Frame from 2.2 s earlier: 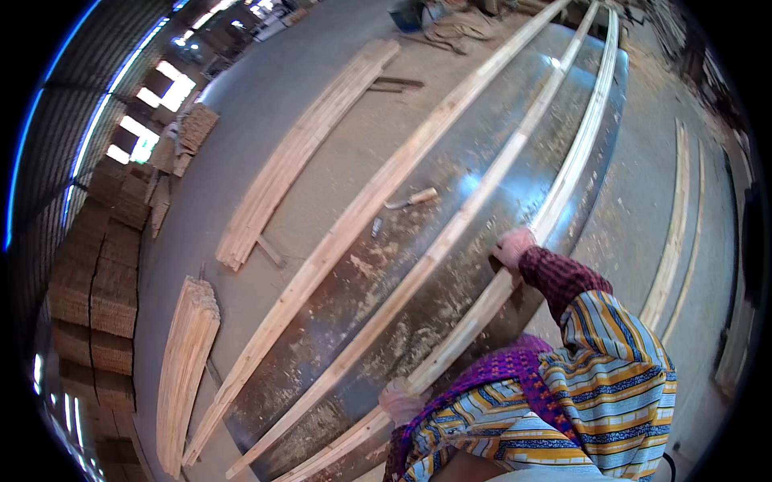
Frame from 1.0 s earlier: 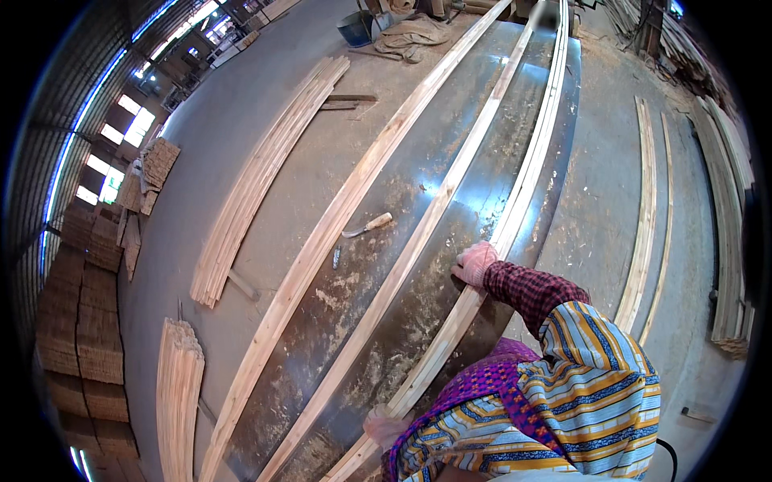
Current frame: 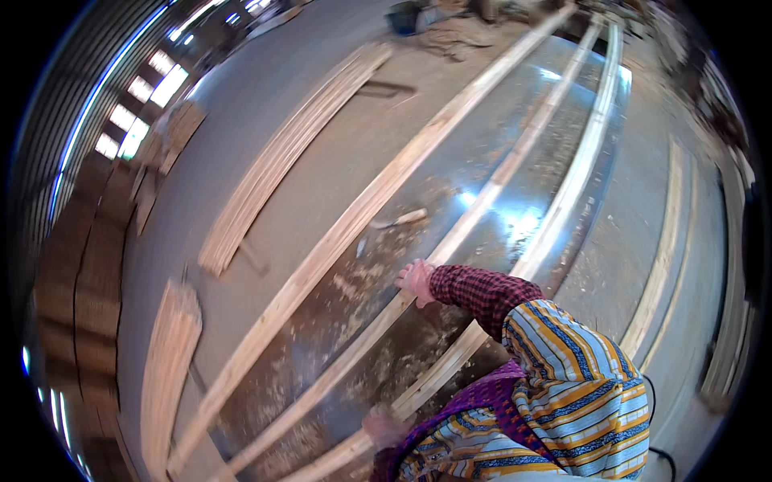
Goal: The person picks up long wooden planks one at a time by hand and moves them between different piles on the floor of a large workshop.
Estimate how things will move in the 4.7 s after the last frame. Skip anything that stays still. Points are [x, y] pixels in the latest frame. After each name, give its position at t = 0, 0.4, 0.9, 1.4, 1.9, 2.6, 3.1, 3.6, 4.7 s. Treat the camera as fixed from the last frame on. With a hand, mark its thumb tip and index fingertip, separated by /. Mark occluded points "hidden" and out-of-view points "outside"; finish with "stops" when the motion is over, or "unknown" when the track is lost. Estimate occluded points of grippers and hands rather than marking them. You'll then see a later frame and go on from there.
bundle of long wooden planks: [458, 354] [414, 380] [422, 378] [431, 371] [424, 380] [440, 353] [448, 352] stops
long pale wooden plank: [398, 306] [348, 390] [403, 386] [402, 411] hidden hidden hidden hidden hidden
right hand: [422, 296]/[410, 283] [420, 317]/[412, 305] [472, 296]/[473, 285] [478, 280]/[485, 286] [472, 285]/[481, 279] [456, 296]/[466, 291] [455, 292]/[470, 292] [458, 290]/[471, 288] [461, 289]/[472, 286]

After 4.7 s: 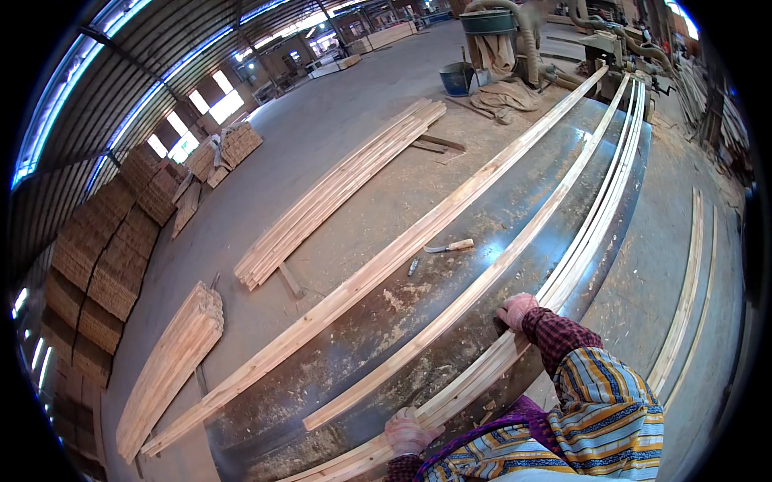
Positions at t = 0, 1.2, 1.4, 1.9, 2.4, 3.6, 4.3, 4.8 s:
bundle of long wooden planks: [480, 375] [478, 378] [478, 378] [477, 378] [477, 379] [472, 395] [475, 388] [480, 375]
long pale wooden plank: [549, 207] [549, 207] [549, 207] [549, 207] [549, 207] [414, 341] [451, 366] [478, 346]
right hand: [498, 311]/[508, 312] [499, 311]/[508, 311] [499, 311]/[509, 312] [498, 311]/[508, 312] [496, 316]/[505, 315] [430, 351]/[426, 339] [460, 372]/[464, 366] [495, 337]/[500, 331]

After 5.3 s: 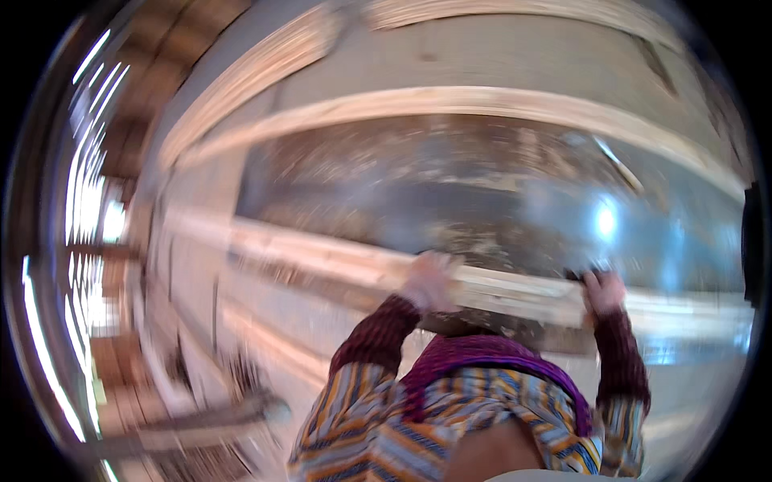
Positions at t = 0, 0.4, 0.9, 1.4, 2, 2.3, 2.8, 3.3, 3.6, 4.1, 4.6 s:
bundle of long wooden planks: [501, 293] [488, 288] [492, 291] [472, 312] [463, 307] [446, 316] [324, 311] [256, 289] [221, 274] [192, 252] [178, 216]
left hand: [456, 307]/[454, 257] [460, 309]/[457, 255] [461, 311]/[458, 263] [407, 291]/[418, 298] [405, 298]/[425, 291] [394, 309]/[409, 302] [278, 309]/[292, 294] [228, 284]/[240, 275] [202, 269]/[213, 261] [177, 248]/[187, 243] [168, 216]/[176, 211]
right hand: [586, 274]/[587, 278] [546, 324]/[548, 266] [554, 322]/[557, 276] [546, 329]/[545, 316] [589, 305]/[592, 301] [576, 326]/[585, 328] [436, 323]/[457, 325] [319, 307]/[337, 312] [260, 285]/[276, 291] [210, 252]/[220, 254] [191, 209]/[197, 209]

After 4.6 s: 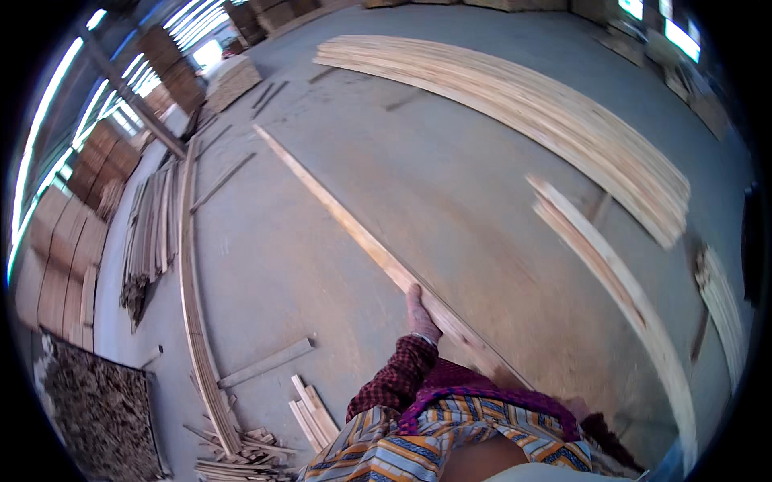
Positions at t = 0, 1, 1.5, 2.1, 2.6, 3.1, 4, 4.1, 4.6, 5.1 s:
bundle of long wooden planks: [452, 325] [409, 114] [411, 80] [428, 62] [426, 57] [415, 56] [423, 66] [425, 66] [448, 78] [451, 77]
left hand: [415, 285]/[433, 285] [383, 93]/[395, 101] [387, 66]/[396, 73] [407, 46]/[412, 54] [406, 46]/[410, 53] [396, 47]/[398, 54] [401, 60]/[401, 65] [402, 60]/[403, 65] [435, 65]/[439, 74] [439, 68]/[439, 76]
right hand: [549, 405]/[553, 412] [476, 123]/[486, 137] [454, 75]/[460, 84] [494, 70]/[499, 76] [479, 67]/[483, 72] [457, 65]/[461, 69] [457, 71]/[462, 75] [459, 71]/[463, 74] [460, 89]/[458, 92] [459, 87]/[456, 91]

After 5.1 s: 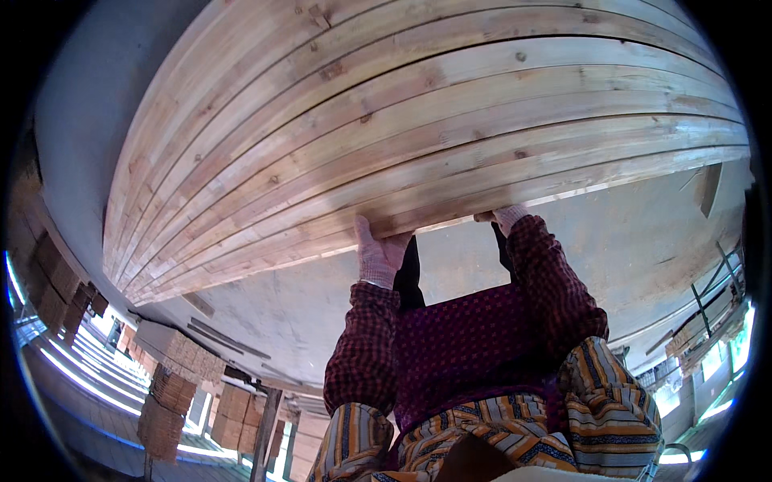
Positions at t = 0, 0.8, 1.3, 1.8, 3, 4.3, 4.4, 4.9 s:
left hand: [355, 216]/[379, 207] [395, 246]/[401, 248] [533, 251]/[525, 249] [607, 307]/[605, 304] [642, 357]/[643, 351] [668, 344]/[666, 342] [670, 341]/[668, 339] [698, 331]/[697, 331]
right hand: [485, 184]/[482, 186] [564, 320]/[554, 318] [507, 353]/[499, 349] [536, 371]/[534, 371] [578, 385]/[577, 384] [658, 363]/[657, 360] [657, 360]/[655, 358] [656, 344]/[652, 343]

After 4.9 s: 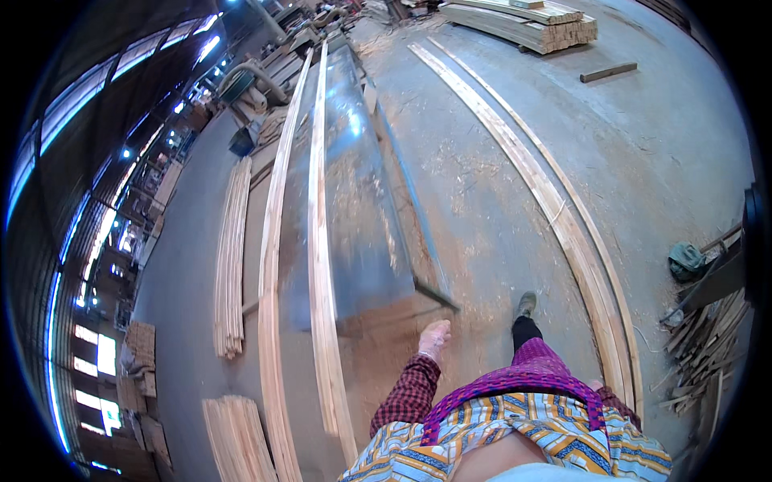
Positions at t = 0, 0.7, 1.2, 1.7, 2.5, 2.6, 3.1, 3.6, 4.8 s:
long pale wooden plank: [328, 319] [328, 319] [328, 319] [328, 319] [328, 319] [328, 319] [328, 319] [328, 319] [340, 154]
long pale wooden plank: [315, 181] [315, 181] [315, 181] [315, 170] [334, 163] [342, 173] [373, 168] [383, 172] [376, 185]
left hand: [448, 321]/[449, 325] [419, 201]/[418, 203] [377, 138]/[376, 141] [327, 156]/[325, 162] [320, 196]/[313, 206] [329, 209]/[319, 219] [357, 189]/[356, 198] [364, 178]/[364, 186] [354, 139]/[351, 150]
right hand: [573, 391]/[580, 390] [495, 174]/[500, 176] [479, 163]/[491, 169] [423, 100]/[426, 103] [361, 114]/[362, 116] [342, 122]/[337, 123] [351, 141]/[346, 145] [352, 124]/[351, 127] [340, 128]/[336, 130]

